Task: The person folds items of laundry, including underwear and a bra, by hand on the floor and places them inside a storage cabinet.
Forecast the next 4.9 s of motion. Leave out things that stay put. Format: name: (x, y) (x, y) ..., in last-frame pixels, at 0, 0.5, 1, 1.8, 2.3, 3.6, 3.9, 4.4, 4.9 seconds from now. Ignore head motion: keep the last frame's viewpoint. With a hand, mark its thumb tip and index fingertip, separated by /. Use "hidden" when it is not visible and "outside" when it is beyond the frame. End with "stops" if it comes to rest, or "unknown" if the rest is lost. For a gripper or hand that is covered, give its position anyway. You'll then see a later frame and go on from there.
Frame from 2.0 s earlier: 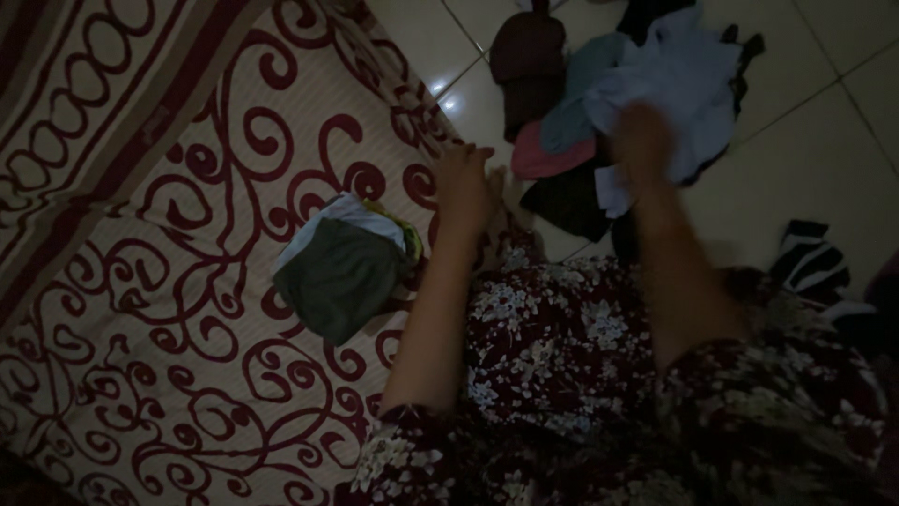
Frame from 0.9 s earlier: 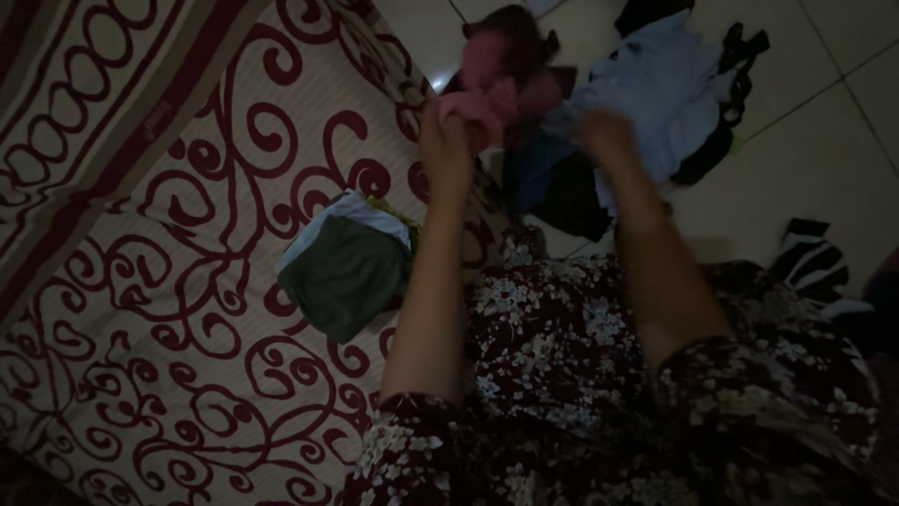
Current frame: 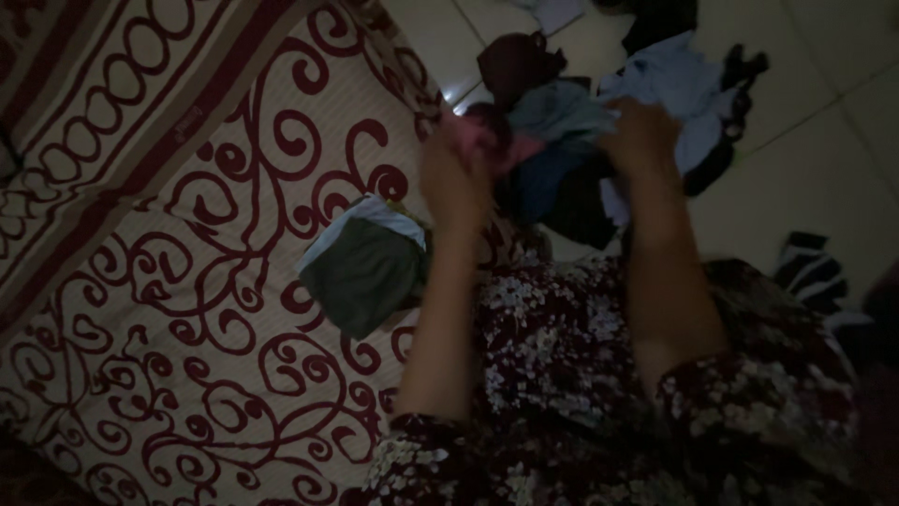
teal underwear: (565, 115) (658, 336) (694, 415) (731, 391) outside (634, 372) (633, 385) (657, 403) (690, 387)
pink garment: (486, 142) (519, 72) stops
left hand: (480, 148)/(457, 131) (637, 262)/(584, 274) (586, 416)/(573, 382) (494, 482)/(442, 441) outside (565, 393)/(547, 377) (552, 391)/(535, 372) (561, 402)/(543, 368) (632, 360)/(607, 316)
right hand: (595, 136)/(607, 112) (744, 263)/(737, 263) outside outside unknown

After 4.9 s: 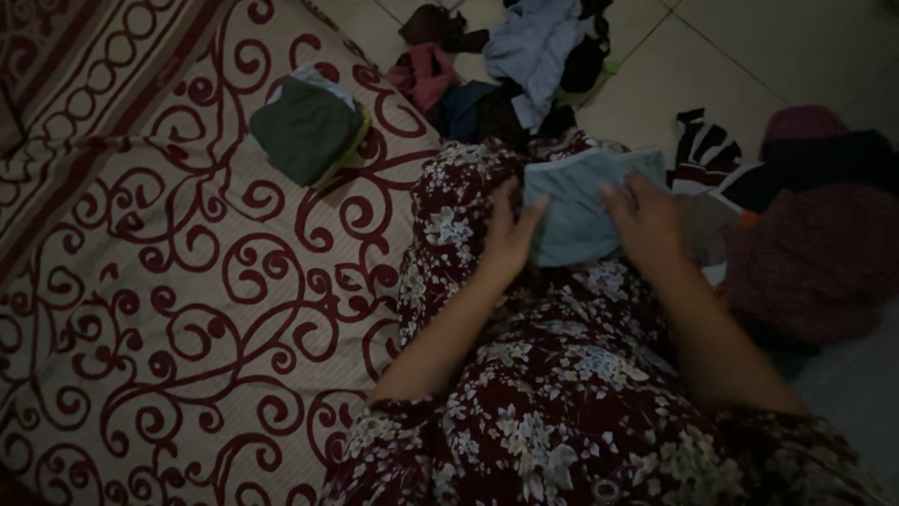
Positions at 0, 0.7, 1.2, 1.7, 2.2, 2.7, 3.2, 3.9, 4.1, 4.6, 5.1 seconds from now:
teal underwear: (587, 207) (616, 209) (614, 187) (600, 168) (623, 155) (872, 122) outside hidden hidden hidden hidden
stack of folded underwear with olive green top: (308, 126) (308, 126) (308, 126) (310, 125) (359, 91) outside outside outside outside hidden hidden
left hand: (539, 200)/(515, 178) (621, 231)/(618, 195) (308, 142)/(274, 156) (302, 122)/(318, 117) (332, 91)/(347, 87) outside outside outside outside unknown
right hand: (605, 191)/(625, 195) (663, 178)/(651, 182) (632, 161)/(638, 138) (627, 130)/(625, 117) (677, 114)/(656, 114) outside outside unknown

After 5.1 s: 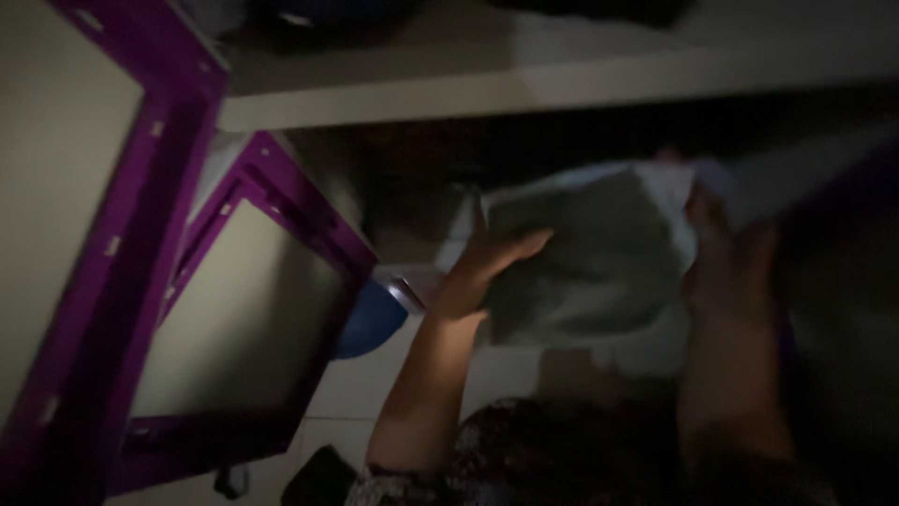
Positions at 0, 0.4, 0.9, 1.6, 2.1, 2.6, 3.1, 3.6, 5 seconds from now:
stack of folded underwear with olive green top: (587, 253) (687, 141) (682, 43) (629, 119) hidden hidden hidden hidden hidden
left hand: (522, 257)/(541, 217) (656, 110)/(610, 62) outside (569, 249)/(544, 191) outside/(318, 482) outside outside outside outside
right hand: (669, 196)/(697, 122) (753, 139)/(826, 64) (732, 37)/outside (656, 198)/(665, 144) (450, 494)/(451, 433) outside outside outside outside

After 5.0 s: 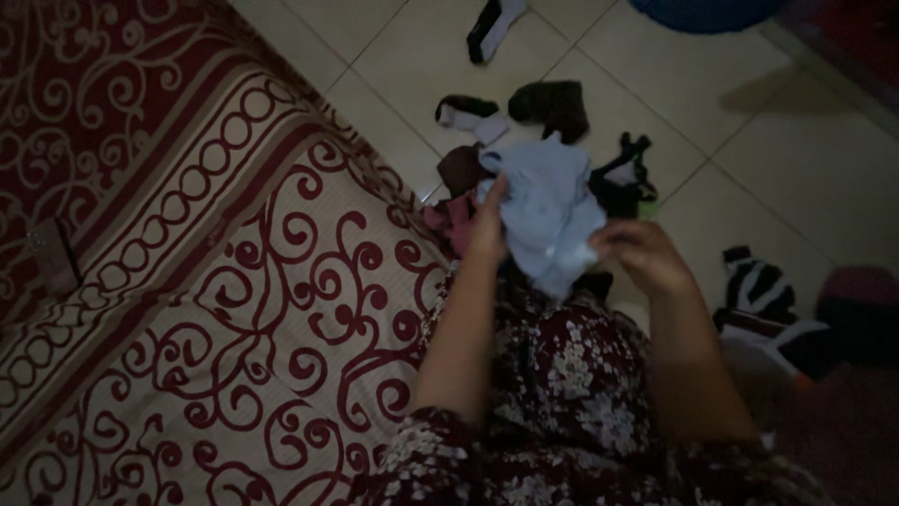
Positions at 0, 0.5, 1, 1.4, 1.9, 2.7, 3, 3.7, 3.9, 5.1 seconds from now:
small light blue dress: (545, 211) (560, 258) (620, 273) (615, 257) (657, 453) (569, 394) (566, 405) (567, 393) (570, 379) (562, 395)
left hand: (503, 184)/(507, 179) (570, 226)/(570, 184) (511, 210)/(496, 182) (487, 176)/(476, 168) (446, 240)/(442, 241) (454, 323)/(441, 311) (476, 399)/(467, 384) (452, 435)/(458, 418) (434, 382)/(448, 369) (464, 444)/(448, 426)
right hand: (603, 239)/(599, 232) (635, 227)/(631, 198) (727, 235)/(750, 220) (821, 219)/(835, 201) outside/(563, 505) (654, 294)/(664, 289) (609, 401)/(620, 382) (693, 457)/(690, 422) (721, 373)/(707, 358) (681, 401)/(700, 381)

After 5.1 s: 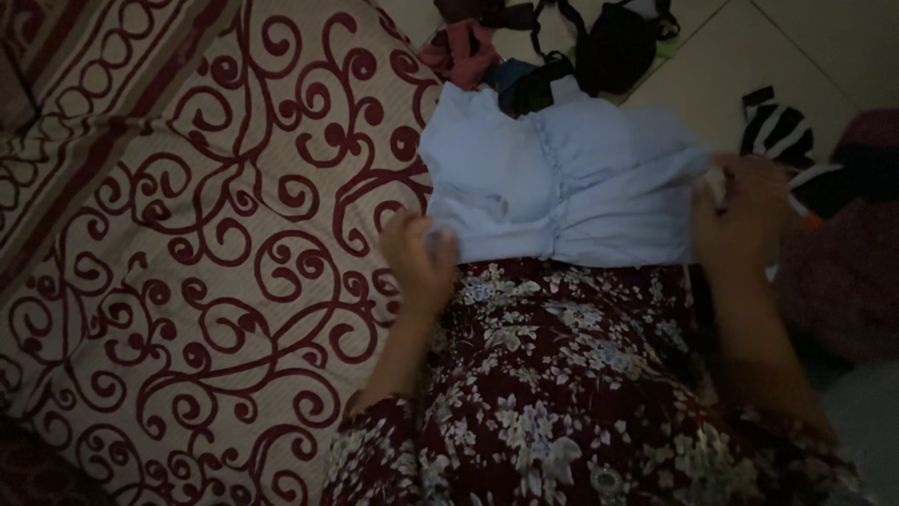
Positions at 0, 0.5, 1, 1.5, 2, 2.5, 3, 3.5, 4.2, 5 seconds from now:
small light blue dress: (559, 183) (568, 187) (565, 190) (557, 190) (566, 207) (560, 204) (548, 207) (612, 182) (633, 204) (628, 207)
left hand: (453, 234)/(436, 222) (555, 239)/(541, 191) (545, 239)/(530, 195) (431, 137)/(424, 128) (413, 175)/(419, 162) (401, 177)/(414, 165) (454, 212)/(439, 206) (607, 223)/(607, 192) (640, 239)/(655, 179) (654, 218)/(663, 208)
right hand: (683, 189)/(706, 169) (585, 195)/(594, 192) (730, 145)/(736, 159) (658, 102)/(668, 116) (735, 153)/(728, 150) (728, 137)/(708, 122) (611, 166)/(636, 118) (679, 190)/(638, 149) (712, 187)/(717, 158) (679, 227)/(685, 221)

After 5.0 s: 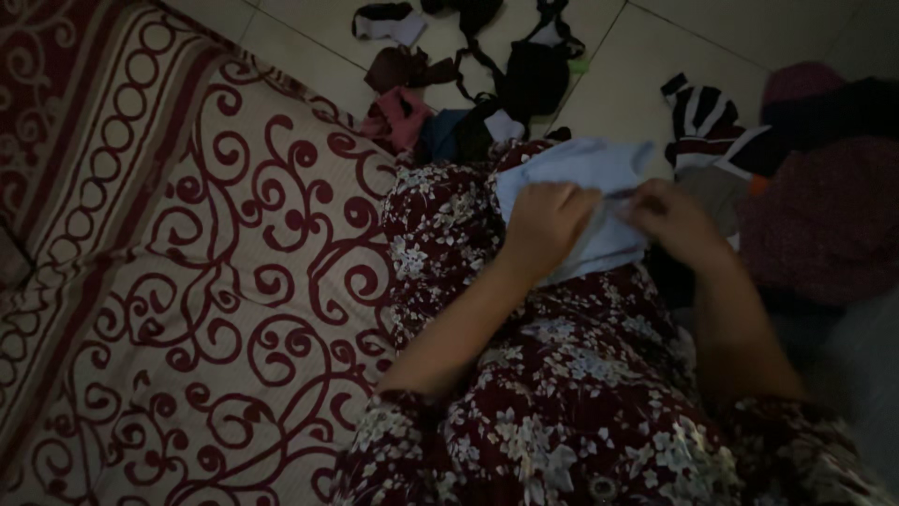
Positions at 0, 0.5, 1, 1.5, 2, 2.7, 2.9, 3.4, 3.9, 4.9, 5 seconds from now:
small light blue dress: (583, 205) (583, 197) (573, 195) (427, 175) (300, 179) (293, 181) (289, 168) stops
pink garment: (396, 118) (396, 118) (396, 118) (396, 118) (396, 118) (396, 118) (399, 120) (377, 103) stops
maroon bra: (403, 69) (403, 69) (403, 69) (403, 69) (403, 69) (403, 69) (403, 69) (384, 48) outside (413, 62) (403, 53)
left hand: (585, 212)/(589, 200) (592, 232)/(592, 177) (521, 193)/(502, 153) (400, 197)/(400, 177) (279, 199)/(264, 195) (324, 149)/(286, 145) (325, 141)/(285, 138) (326, 135)/(290, 134) (331, 120)/(285, 116) (422, 57)/(422, 26) (391, 31)/(401, 17)
right hand: (626, 213)/(632, 205) (628, 174)/(627, 150) (607, 177)/(626, 153) (434, 79)/(427, 74) (324, 160)/(306, 113) (364, 146)/(358, 142) (413, 112)/(419, 110) (400, 48)/(403, 56) (385, 11)/outside (433, 6)/outside (440, 22)/outside

